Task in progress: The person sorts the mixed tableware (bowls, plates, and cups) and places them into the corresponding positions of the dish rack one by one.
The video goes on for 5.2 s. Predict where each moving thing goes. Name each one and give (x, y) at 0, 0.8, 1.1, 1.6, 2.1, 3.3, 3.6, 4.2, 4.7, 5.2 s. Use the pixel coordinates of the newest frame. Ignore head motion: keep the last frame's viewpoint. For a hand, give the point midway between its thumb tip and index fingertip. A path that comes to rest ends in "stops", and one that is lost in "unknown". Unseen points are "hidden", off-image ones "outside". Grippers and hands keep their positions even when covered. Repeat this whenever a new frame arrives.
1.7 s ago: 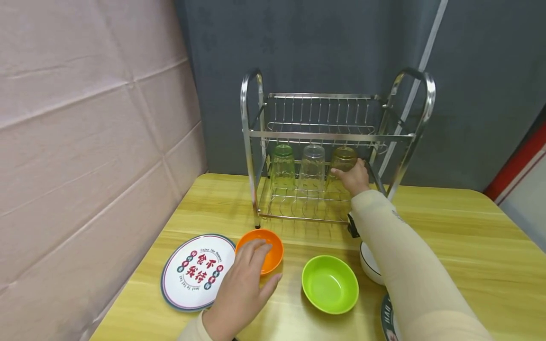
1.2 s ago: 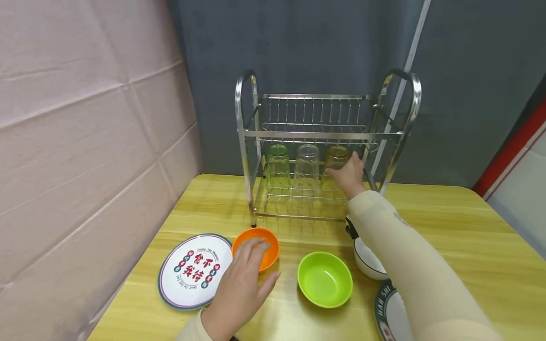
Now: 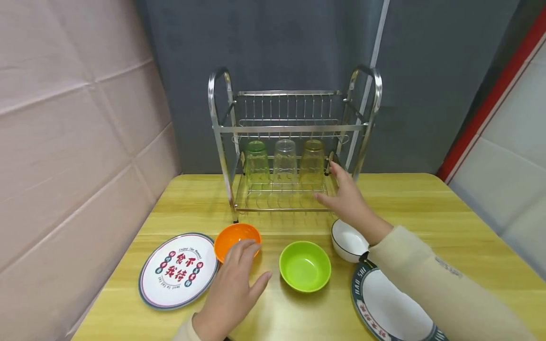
lime green bowl: (305, 267) (305, 267) (305, 267) (305, 267) (303, 266) (304, 266) (300, 267) (290, 264) (286, 244) (283, 214)
left hand: (265, 263) (261, 267) (257, 274) (251, 279) (250, 279) (249, 280) (247, 281) (244, 282) stops
right hand: (323, 178) (318, 240) (314, 264) (312, 289) (313, 294) (312, 299) (307, 292) (299, 283) (297, 266) (293, 234)

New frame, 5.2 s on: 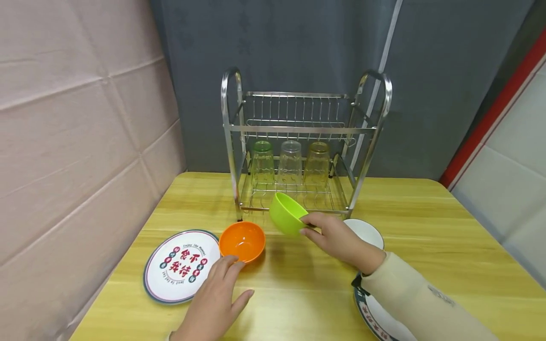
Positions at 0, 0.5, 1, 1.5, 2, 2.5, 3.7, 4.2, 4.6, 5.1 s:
lime green bowl: (289, 214) (280, 200) (272, 191) (266, 185) (262, 185) (257, 187) (252, 189) stops
right hand: (299, 234) (291, 215) (279, 202) (271, 192) (266, 188) (261, 187) (255, 191) stops

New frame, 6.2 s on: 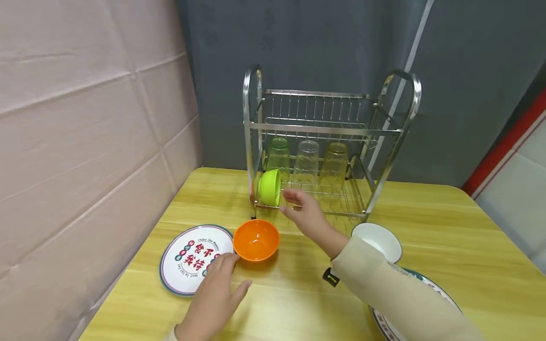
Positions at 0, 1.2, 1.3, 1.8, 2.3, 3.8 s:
orange bowl: (256, 241) (256, 241) (256, 241) (257, 241) (267, 245) (298, 259)
left hand: (245, 272) (233, 244) (234, 242) (236, 243) (246, 244) (279, 255)
right hand: (281, 200) (323, 239) (327, 241) (341, 241) (343, 244) (331, 258)

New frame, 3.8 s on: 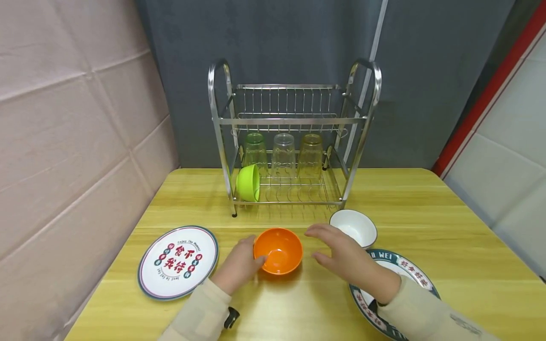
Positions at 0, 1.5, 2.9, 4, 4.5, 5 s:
orange bowl: (278, 252) (277, 251) (273, 243) (278, 185) (278, 181) (274, 182)
left hand: (259, 249) (247, 259) (244, 262) stops
right hand: (308, 248) (282, 274) (283, 266) (282, 194) (283, 184) (277, 183)

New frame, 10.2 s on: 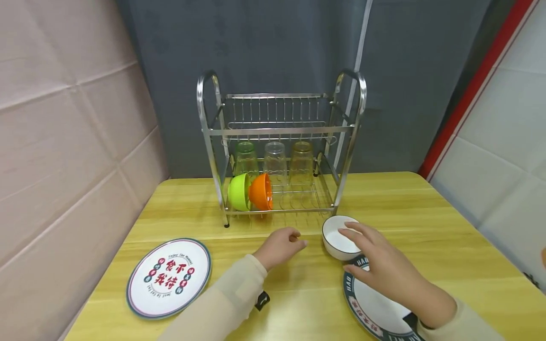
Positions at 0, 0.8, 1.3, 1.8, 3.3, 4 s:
white bowl with dark rim: (343, 238) (343, 238) (354, 236) (353, 235) (341, 243) (324, 247)
left hand: (305, 242) (321, 240) (324, 239) (327, 244) (312, 248) (297, 251)
right hand: (344, 251) (353, 271) (355, 272) (356, 274) (354, 276) (346, 276)

